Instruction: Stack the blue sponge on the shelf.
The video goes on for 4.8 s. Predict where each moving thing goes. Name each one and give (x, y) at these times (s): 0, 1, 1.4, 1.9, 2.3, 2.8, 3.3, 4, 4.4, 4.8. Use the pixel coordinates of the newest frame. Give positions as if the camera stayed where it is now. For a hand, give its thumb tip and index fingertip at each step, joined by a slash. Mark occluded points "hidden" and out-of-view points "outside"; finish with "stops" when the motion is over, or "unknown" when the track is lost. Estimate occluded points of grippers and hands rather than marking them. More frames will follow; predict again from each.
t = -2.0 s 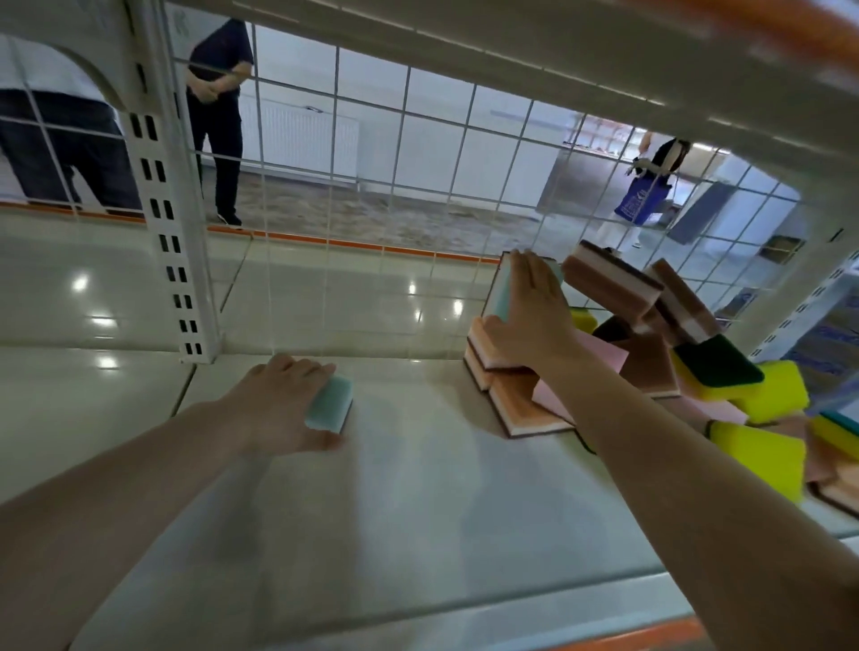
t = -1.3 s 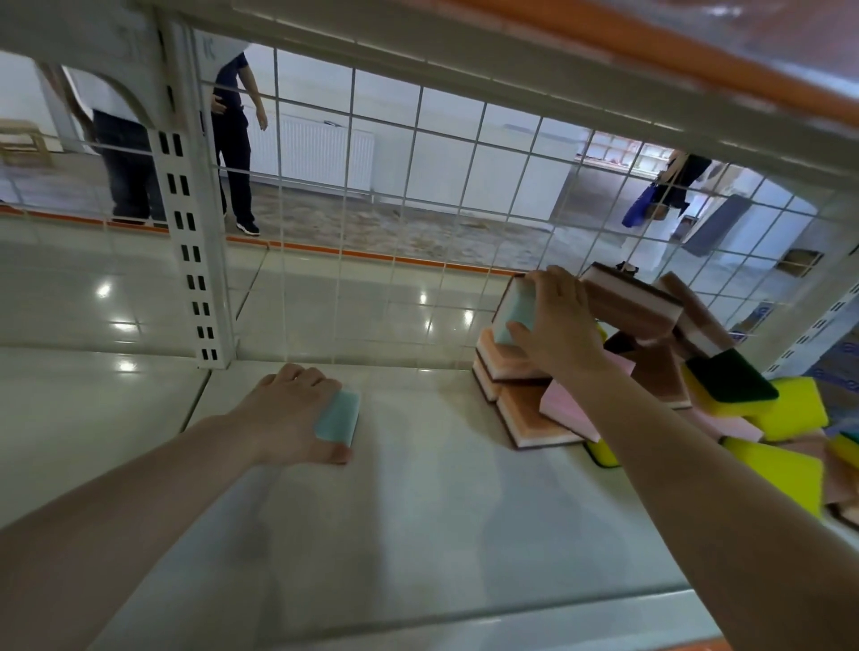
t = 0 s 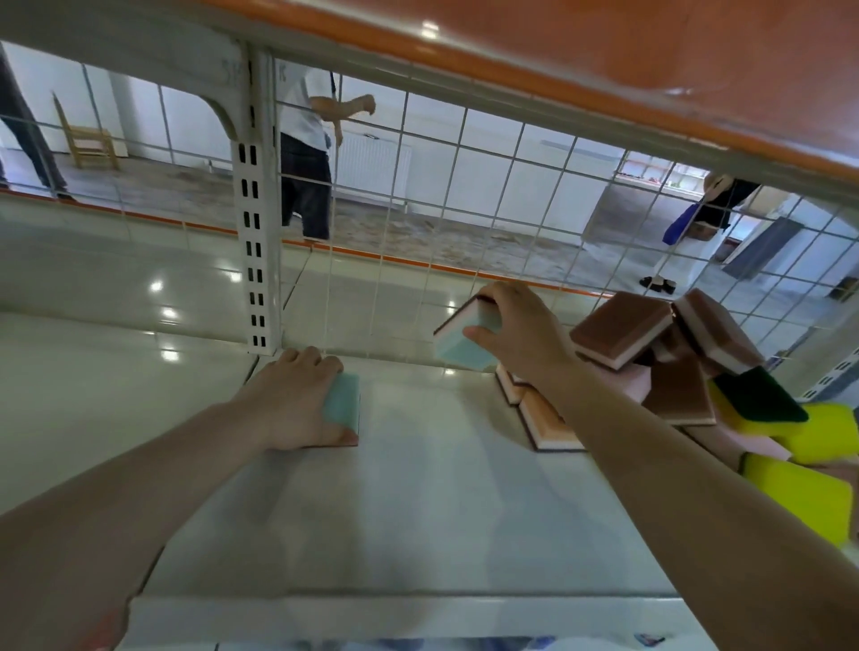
light blue sponge: (336, 404) (101, 429) outside outside outside outside outside outside outside outside
light blue sponge: (466, 337) (237, 396) (43, 420) outside outside outside outside outside outside outside
left hand: (366, 435)/(346, 362) (136, 463)/(118, 378) outside outside outside outside outside outside outside outside
right hand: (463, 326)/(478, 292) (251, 358)/(280, 331) (96, 386)/(148, 357) outside/(7, 372) outside outside outside outside outside outside

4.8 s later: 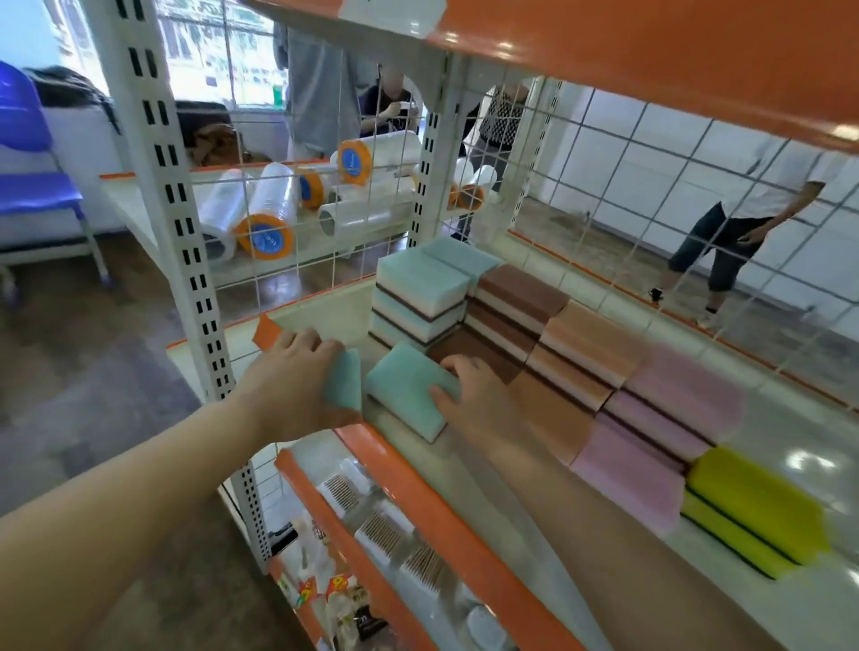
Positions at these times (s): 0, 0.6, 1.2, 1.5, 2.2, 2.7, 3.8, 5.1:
light blue sponge: (340, 380) (315, 365) (299, 342) (300, 338) (317, 322) (381, 340) (395, 340) (388, 326)
light blue sponge: (409, 389) (386, 377) (356, 346) (353, 342) (357, 342) (378, 365) stops
left hand: (370, 412)/(349, 335) (341, 394)/(321, 322) (312, 372)/(310, 302) (308, 368)/(311, 307) (313, 351)/(331, 283) (378, 368)/(401, 312) (385, 364)/(412, 322) (396, 354)/(421, 320)
right hand: (433, 383)/(439, 359) (398, 375)/(398, 364) (367, 359)/(374, 341) (368, 355)/(374, 336) (402, 352)/(406, 335) (446, 375)/(460, 344) (444, 386)/(460, 347) (443, 388)/(460, 347)

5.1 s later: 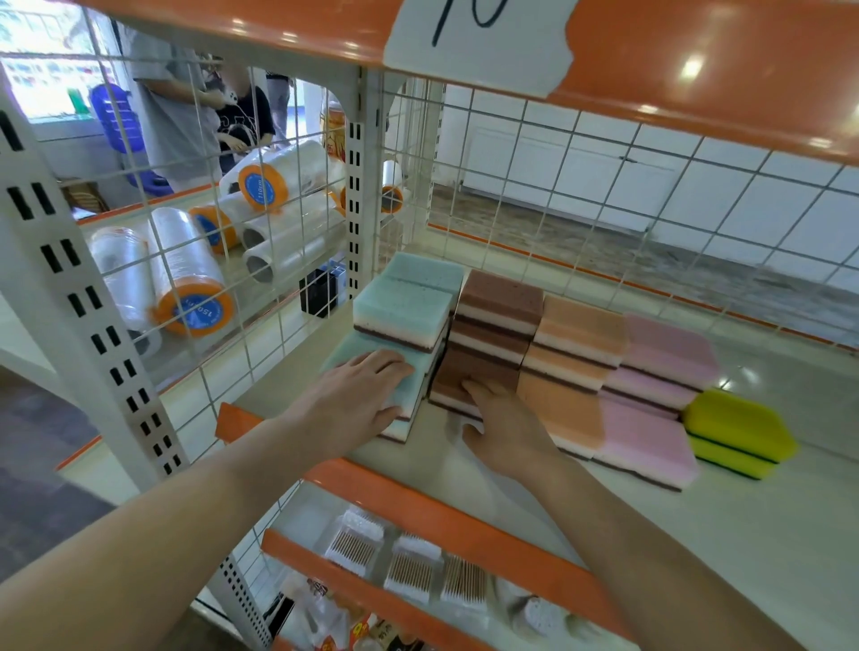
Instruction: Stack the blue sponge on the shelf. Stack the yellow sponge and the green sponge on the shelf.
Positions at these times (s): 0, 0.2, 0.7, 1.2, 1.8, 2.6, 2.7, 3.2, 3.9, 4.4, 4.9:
left hand: (410, 402)/(420, 356) (410, 407)/(420, 359) (418, 415)/(431, 371) (438, 461)/(463, 422) (599, 576)/(616, 531) outside outside outside outside outside outside
right hand: (460, 418)/(459, 369) (463, 417)/(459, 369) (480, 426)/(470, 383) (513, 477)/(509, 439) (705, 613)/(694, 560) outside outside outside outside unknown

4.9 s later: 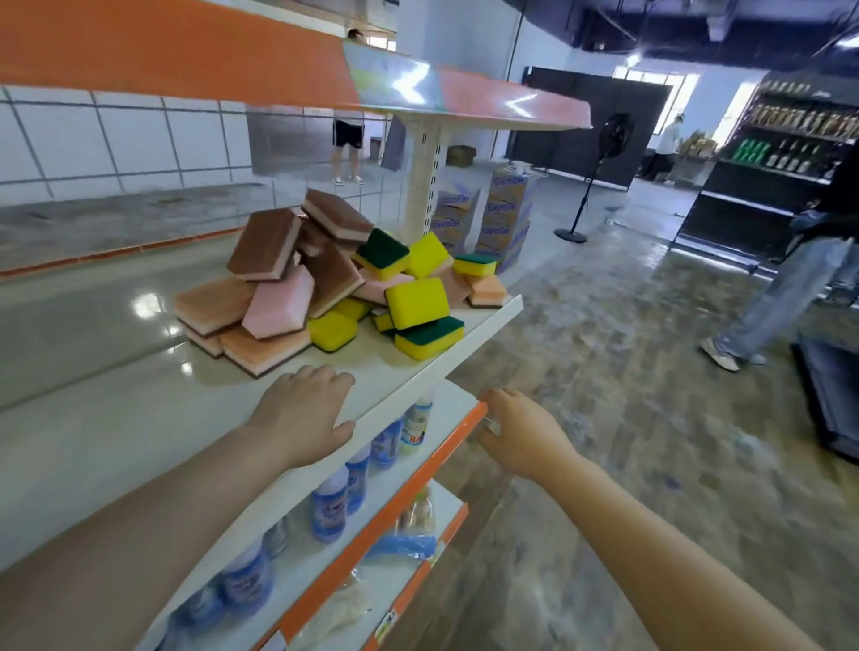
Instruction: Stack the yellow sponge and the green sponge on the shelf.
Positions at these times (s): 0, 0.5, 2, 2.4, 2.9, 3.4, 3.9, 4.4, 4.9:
yellow sponge: (417, 303) (417, 303) (404, 294) (376, 317) (324, 352) (261, 386) (247, 409) (234, 421) (195, 476)
yellow sponge with dark green scouring side: (429, 337) (429, 337) (429, 331) (416, 339) (376, 363) (329, 393) (323, 397) (317, 395) (285, 425)
left hand: (364, 409)/(360, 368) (404, 344)/(386, 305) (408, 317)/(378, 270) (386, 344)/(346, 304) (340, 377)/(289, 333) (284, 409)/(215, 373) (270, 427)/(200, 395) (257, 442)/(182, 407) (224, 499)/(134, 466)
right hand: (475, 421)/(476, 390) (490, 370)/(489, 342) (439, 332)/(429, 313) (424, 345)/(410, 326) (386, 366)/(368, 347) (338, 394)/(319, 367) (333, 417)/(319, 372) (327, 417)/(314, 364) (300, 454)/(280, 389)

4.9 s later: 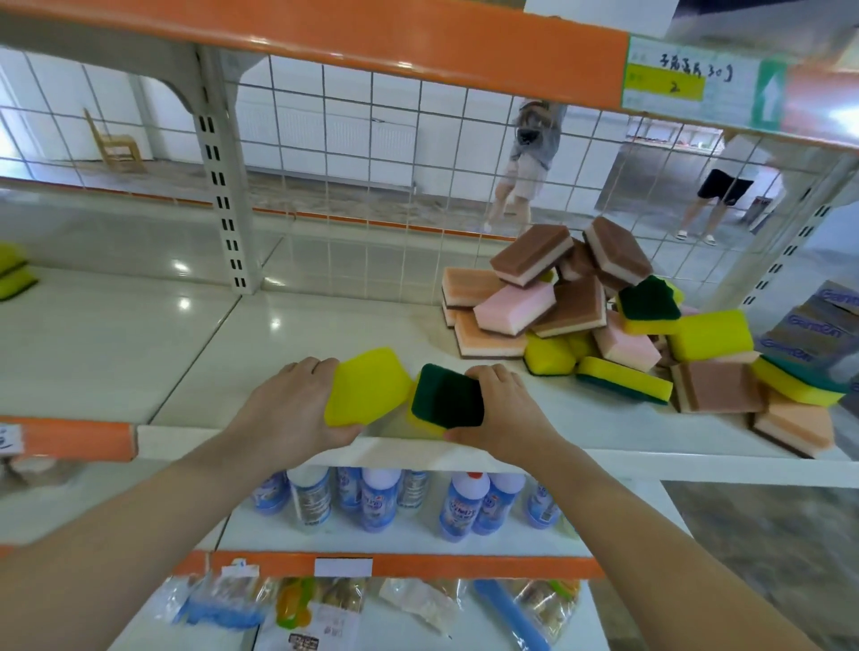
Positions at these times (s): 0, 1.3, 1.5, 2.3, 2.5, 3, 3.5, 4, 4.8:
yellow sponge: (366, 388) (136, 464) (30, 477) outside outside outside outside outside outside
yellow sponge with dark green scouring side: (446, 400) (259, 434) (182, 437) outside outside outside outside outside outside
left hand: (370, 416)/(344, 357) (162, 496)/(93, 426) (63, 506)/outside outside outside outside outside outside outside
right hand: (440, 430)/(461, 371) (257, 471)/(266, 400) (174, 480)/(191, 400) outside outside outside outside outside outside

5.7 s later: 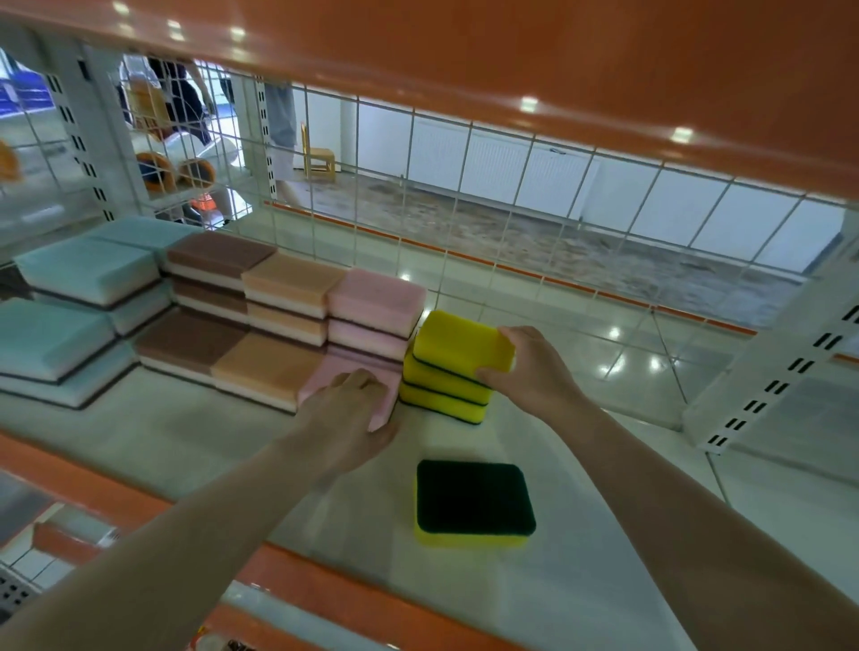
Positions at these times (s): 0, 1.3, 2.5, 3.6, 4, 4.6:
yellow sponge with dark green scouring side: (472, 502) (472, 502) (472, 463) (487, 442) (474, 412) (506, 330)
left hand: (402, 412)/(387, 381) (442, 460)/(439, 414) (463, 454)/(447, 451) (416, 516)/(442, 408) (442, 444)/(448, 355) (419, 376)/(413, 289)
right hand: (473, 367)/(497, 321) (502, 393)/(511, 342) (508, 479)/(499, 419) (518, 439)/(515, 397) (501, 455)/(508, 354) (524, 369)/(544, 300)

